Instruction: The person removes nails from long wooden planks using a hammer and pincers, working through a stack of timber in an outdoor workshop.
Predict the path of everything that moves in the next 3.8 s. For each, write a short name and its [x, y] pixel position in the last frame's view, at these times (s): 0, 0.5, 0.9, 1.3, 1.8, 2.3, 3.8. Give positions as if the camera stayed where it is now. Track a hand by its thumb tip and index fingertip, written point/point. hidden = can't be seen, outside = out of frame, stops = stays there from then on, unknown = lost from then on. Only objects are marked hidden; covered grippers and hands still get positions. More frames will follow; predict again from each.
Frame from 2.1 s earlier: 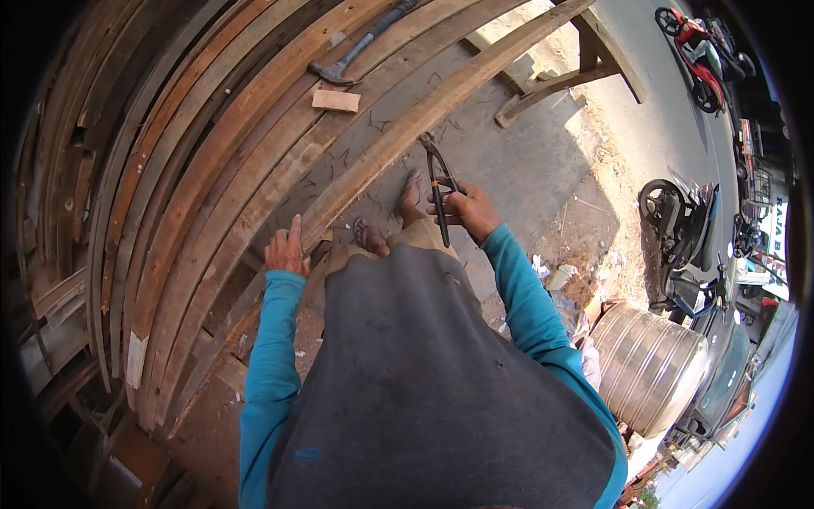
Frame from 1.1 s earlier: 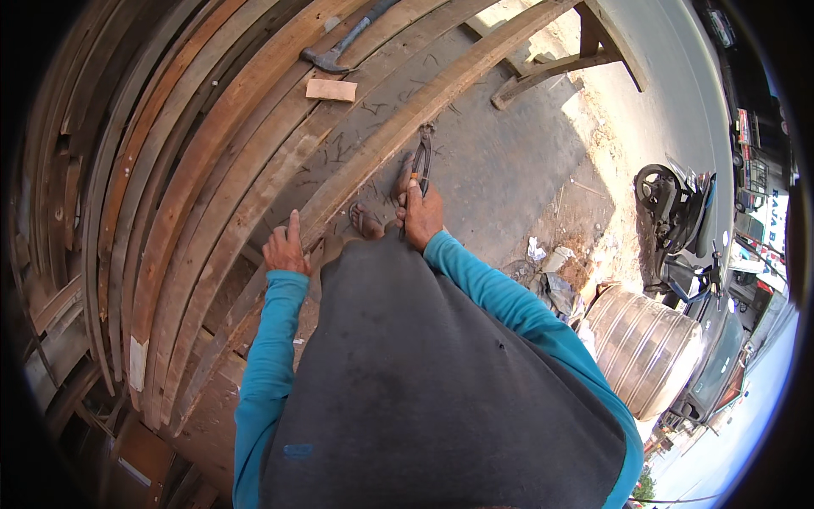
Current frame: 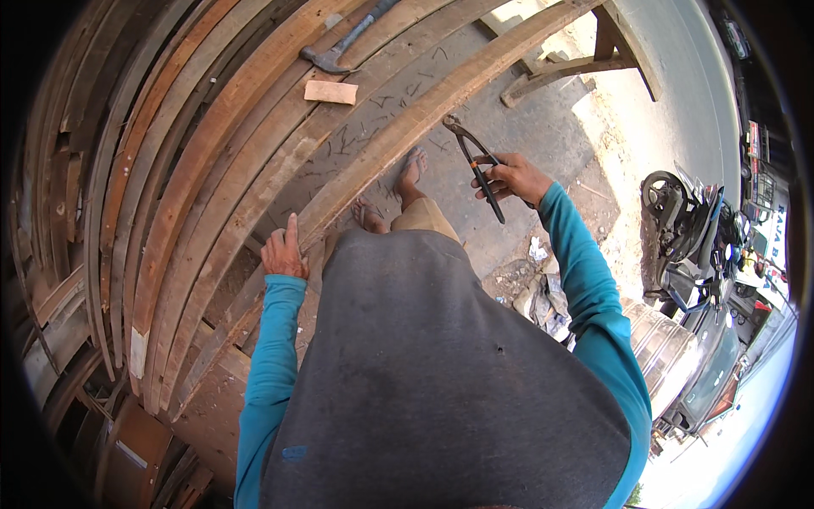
metal pincers: [478, 162] [454, 169] [421, 186] [463, 175] [483, 160] [470, 159] [468, 167]
right hand: [493, 172]/[476, 163] [445, 180]/[440, 184] [417, 195]/[416, 187] [463, 193]/[455, 179] [489, 172]/[477, 163] [465, 172]/[461, 170] [460, 168]/[462, 177]

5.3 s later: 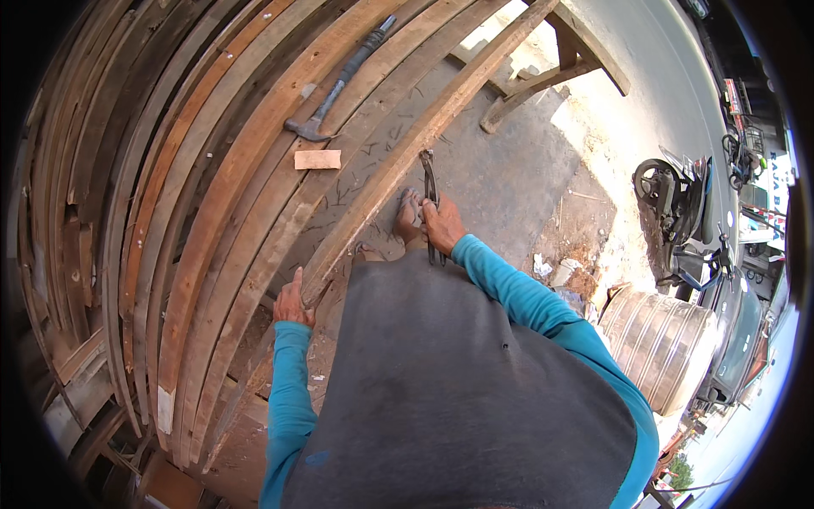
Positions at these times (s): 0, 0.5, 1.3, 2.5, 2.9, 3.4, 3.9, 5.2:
metal pincers: [431, 197] [455, 197] [419, 207] [434, 193] [429, 188] [440, 209] [463, 186] [460, 189]
right hand: [423, 203]/[421, 205] [456, 200]/[447, 196] [417, 204]/[415, 200] [423, 189]/[419, 196] [421, 195]/[418, 192] [446, 226]/[434, 212] [476, 198]/[461, 188] [472, 197]/[456, 190]

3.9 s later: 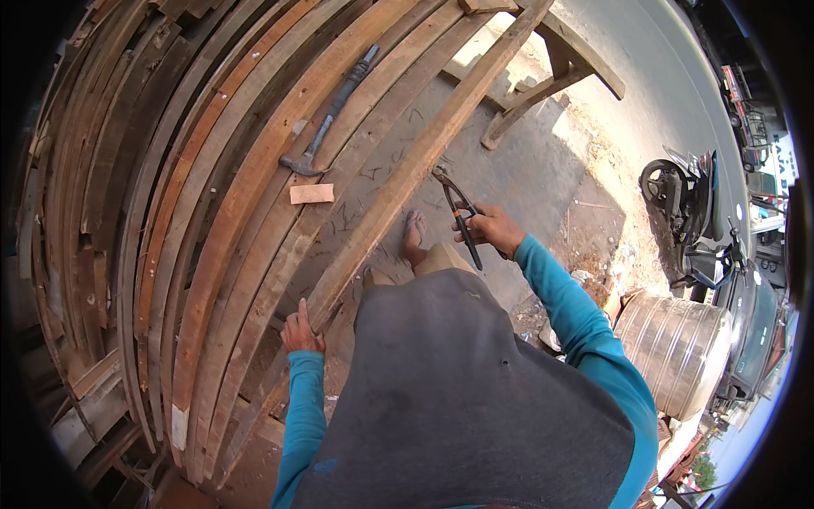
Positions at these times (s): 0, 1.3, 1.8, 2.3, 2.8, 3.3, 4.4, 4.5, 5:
metal pincers: [459, 210] [456, 213] [463, 208] [431, 219] [475, 185] [472, 186] [489, 173] [487, 173] [446, 190]
right hand: [472, 222]/[458, 211] [467, 220]/[453, 214] [478, 209]/[461, 210] [425, 228]/[420, 228] [481, 189]/[470, 187] [467, 191]/[459, 197] [485, 174]/[477, 181] [484, 175]/[477, 183] [437, 191]/[436, 200]

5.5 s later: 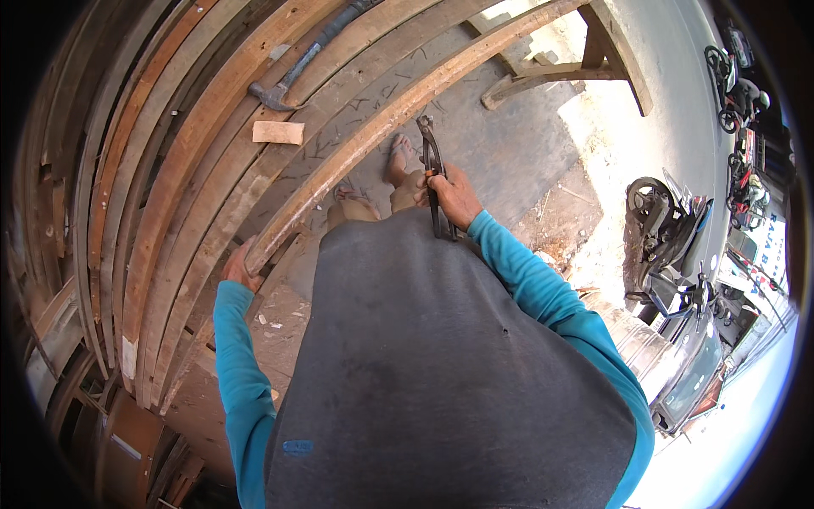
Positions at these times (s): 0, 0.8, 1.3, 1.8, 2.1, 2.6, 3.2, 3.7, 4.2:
metal pincers: [435, 169] [485, 143] [436, 156] [477, 141] [493, 135] [444, 140] [476, 140] [486, 141] [427, 168]
left hand: [258, 276]/[252, 237] [268, 289]/[255, 245] [263, 285]/[253, 241] [268, 287]/[254, 243] [269, 287]/[253, 245] [263, 284]/[253, 241] [264, 284]/[253, 242] [266, 287]/[252, 243] [259, 275]/[253, 238]
right hand: [432, 179]/[424, 167] [494, 140]/[469, 141] [423, 156]/[424, 154] [486, 150]/[470, 134] [501, 135]/[480, 128] [432, 139]/[430, 143] [483, 140]/[469, 134] [477, 137]/[467, 144] [421, 172]/[416, 165]

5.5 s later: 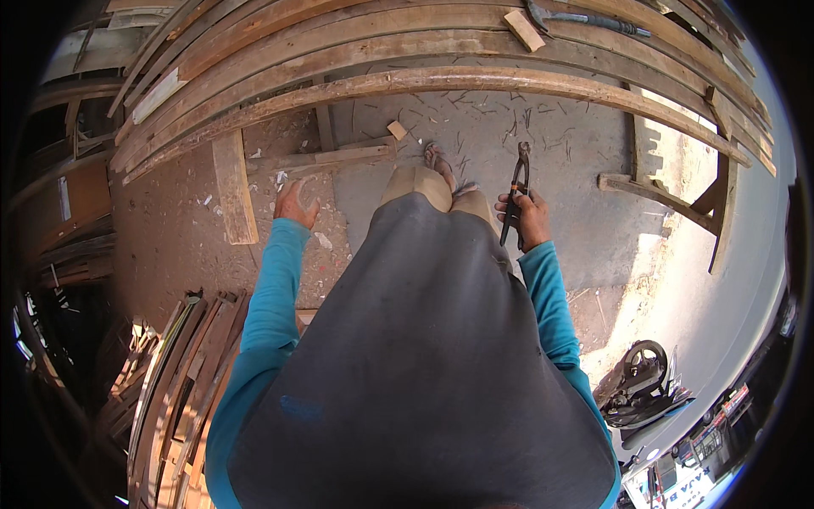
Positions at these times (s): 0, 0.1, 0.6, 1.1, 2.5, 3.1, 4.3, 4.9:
metal pincers: [519, 188] [522, 206] [502, 226] [447, 246] [426, 239] [337, 186] [327, 169] [321, 174]
long wooden plank: [464, 78] [464, 78] [464, 78] [448, 77] [442, 110] [415, 108] [424, 108] [428, 110]
left hand: [315, 199]/[303, 176] [306, 195]/[294, 170] [243, 133]/[233, 100] [249, 127]/[253, 108] [274, 143]/[274, 117] [277, 139]/[277, 112] [280, 141]/[278, 117] [280, 139]/[285, 113]
right hand: [518, 198]/[512, 189] [520, 211]/[515, 206] [496, 229]/[495, 222] [440, 248]/[444, 241] [418, 244]/[419, 237] [334, 198]/[338, 185] [323, 178]/[332, 167] [313, 180]/[317, 179]

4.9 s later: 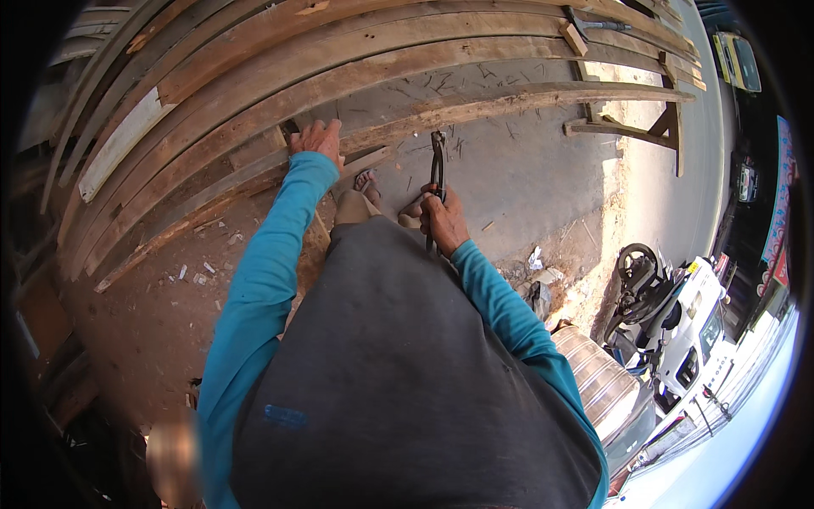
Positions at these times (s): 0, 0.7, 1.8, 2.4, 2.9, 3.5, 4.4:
metal pincers: [436, 182] [442, 175] [468, 170] [430, 162] [483, 168] [477, 160] [484, 165]
right hand: [431, 191]/[428, 190] [448, 177]/[435, 180] [471, 179]/[460, 164] [417, 167]/[417, 166] [487, 177]/[475, 163] [474, 159]/[458, 158] [493, 178]/[476, 157]

